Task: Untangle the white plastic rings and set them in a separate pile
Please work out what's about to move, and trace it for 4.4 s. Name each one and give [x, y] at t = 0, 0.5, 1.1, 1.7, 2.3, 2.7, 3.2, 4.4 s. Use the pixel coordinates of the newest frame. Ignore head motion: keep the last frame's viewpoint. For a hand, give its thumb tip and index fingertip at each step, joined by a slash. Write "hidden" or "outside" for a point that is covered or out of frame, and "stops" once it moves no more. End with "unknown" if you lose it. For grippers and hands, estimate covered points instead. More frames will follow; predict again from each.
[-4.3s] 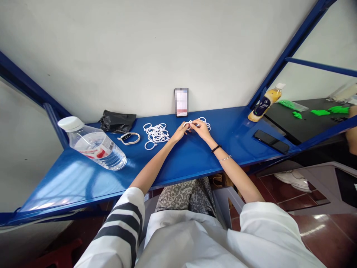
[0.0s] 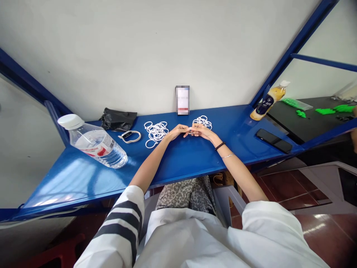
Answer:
white plastic ring: [190, 130] [189, 128] [190, 125] stops
left hand: [191, 128]/[187, 135] [190, 126]/[188, 133] [189, 122]/[191, 126] [190, 126]/[189, 120] [188, 121]/[189, 122] [189, 123]/[189, 126] [191, 127]/[190, 127] [188, 122]/[189, 125]
right hand: [190, 129]/[195, 131] [190, 126]/[193, 129] [193, 122]/[190, 119] [193, 121]/[193, 121] [192, 125]/[193, 122] [194, 121]/[194, 120] [195, 122]/[196, 118] [191, 122]/[190, 123]

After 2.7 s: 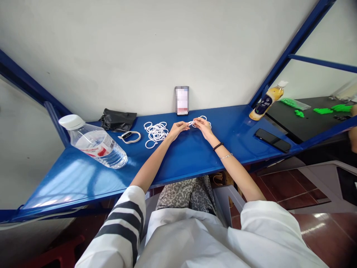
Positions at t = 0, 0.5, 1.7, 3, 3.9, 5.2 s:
left hand: [189, 123]/[189, 126] [191, 127]/[190, 127] [187, 122]/[189, 125] [192, 128]/[190, 128] stops

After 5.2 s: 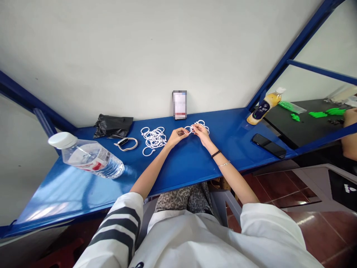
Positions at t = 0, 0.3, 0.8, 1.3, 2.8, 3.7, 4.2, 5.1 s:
left hand: [190, 134]/[187, 134] [192, 136]/[188, 136] [189, 133]/[188, 133] [189, 133]/[188, 133] [189, 133]/[188, 133] [188, 131]/[188, 130] [186, 129]/[184, 128] [188, 132]/[186, 126]

